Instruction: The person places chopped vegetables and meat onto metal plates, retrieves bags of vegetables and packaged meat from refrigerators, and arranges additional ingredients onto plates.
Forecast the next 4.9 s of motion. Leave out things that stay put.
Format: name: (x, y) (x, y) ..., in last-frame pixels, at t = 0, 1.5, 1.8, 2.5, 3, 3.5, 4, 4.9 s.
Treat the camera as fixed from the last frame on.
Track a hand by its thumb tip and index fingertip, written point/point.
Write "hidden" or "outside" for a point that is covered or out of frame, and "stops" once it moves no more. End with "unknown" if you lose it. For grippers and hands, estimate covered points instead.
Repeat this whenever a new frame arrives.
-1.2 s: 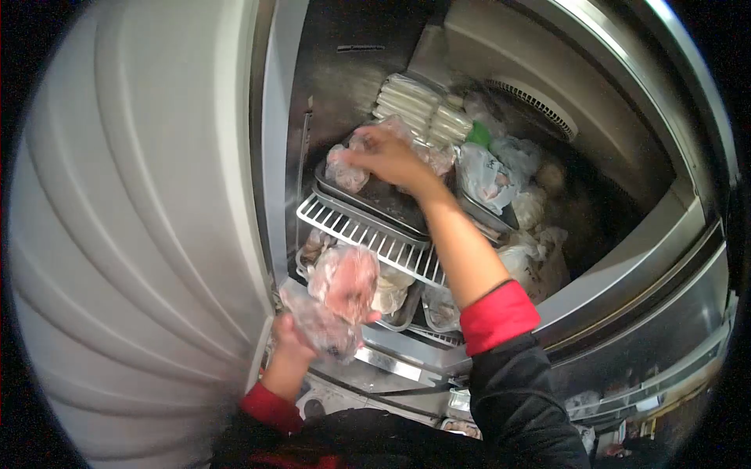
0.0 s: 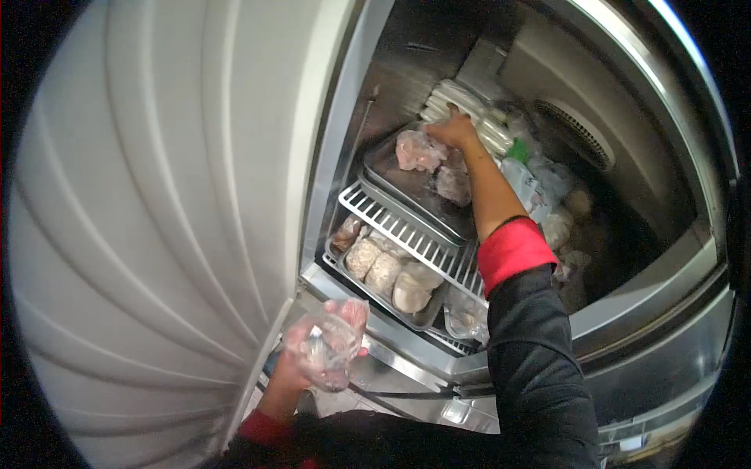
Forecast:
small plastic bag of raw meat: (439, 143) (177, 466) outside hidden hidden hidden hidden hidden
right hand: (424, 125)/(447, 102) (187, 462)/(186, 448) outside unknown

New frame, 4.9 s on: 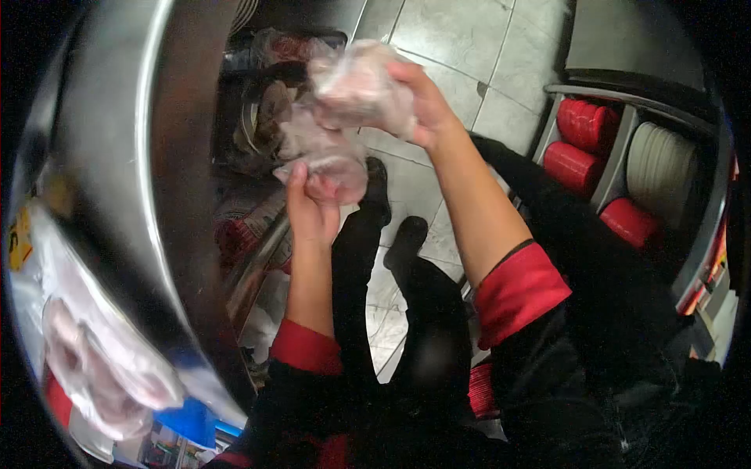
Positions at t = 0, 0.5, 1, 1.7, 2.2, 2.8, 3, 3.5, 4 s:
bunch of bagged raw meat: (322, 152) (277, 157) (219, 192) hidden hidden hidden hidden hidden hidden
small plastic bag of raw meat: (364, 88) (331, 94) (301, 100) (468, 260) (489, 243) hidden hidden hidden hidden
left hand: (284, 168)/(304, 152) (242, 155)/(252, 148) (238, 160)/(220, 171) (257, 156)/(250, 156) (313, 157)/(306, 146) unknown
right hand: (396, 55)/(356, 58) (218, 81)/(215, 91) (307, 73)/(284, 74) (490, 239)/(456, 221) (525, 214)/(474, 188) unknown

